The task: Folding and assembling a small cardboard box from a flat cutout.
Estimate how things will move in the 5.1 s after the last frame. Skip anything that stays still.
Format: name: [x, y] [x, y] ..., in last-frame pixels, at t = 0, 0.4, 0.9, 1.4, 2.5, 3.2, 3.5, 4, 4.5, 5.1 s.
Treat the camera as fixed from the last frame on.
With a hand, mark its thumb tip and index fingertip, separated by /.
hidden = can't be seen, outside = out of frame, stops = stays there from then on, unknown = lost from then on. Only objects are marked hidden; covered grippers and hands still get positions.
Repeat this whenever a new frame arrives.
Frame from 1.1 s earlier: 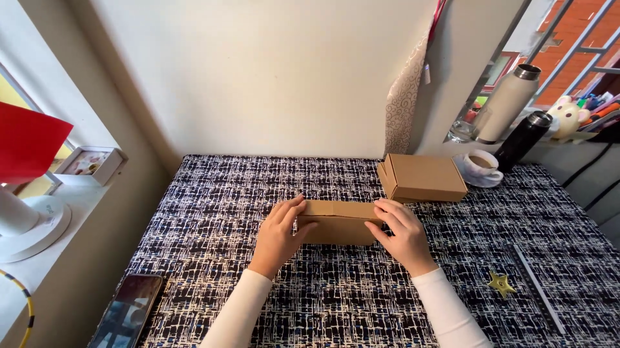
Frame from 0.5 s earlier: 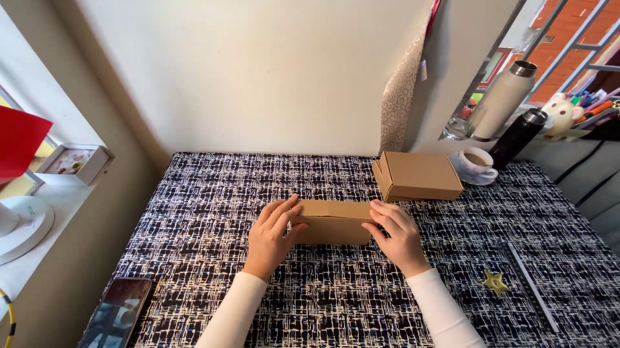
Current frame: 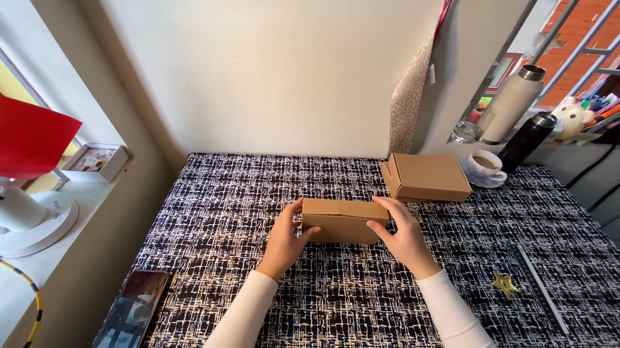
left hand: [319, 230]/[300, 201] [322, 234]/[311, 208] [321, 240]/[310, 213] [321, 241]/[311, 219] [320, 242]/[314, 216] [315, 229]/[311, 220] [316, 233]/[316, 226] [317, 232]/[314, 227] [312, 237]/[307, 225] [310, 237]/[309, 217]
right hand: [370, 220]/[374, 199] [362, 232]/[362, 211] [363, 227]/[360, 215] [369, 196]/[373, 206] [388, 166]/[390, 178] [382, 233]/[393, 244] [384, 233]/[392, 244] [385, 237]/[388, 236] [384, 238]/[390, 227] [379, 241]/[391, 228]

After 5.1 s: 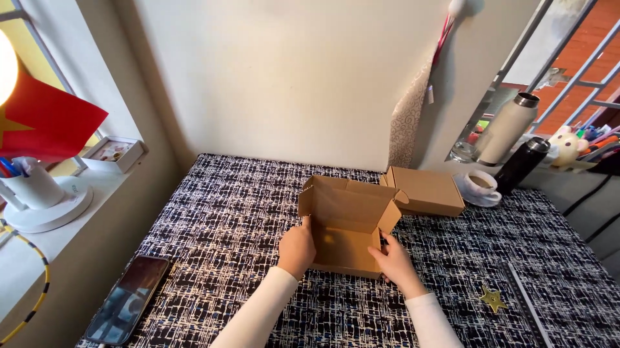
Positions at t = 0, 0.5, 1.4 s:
left hand: [305, 240]/[305, 221] [305, 240]/[307, 222] [298, 242]/[302, 244]

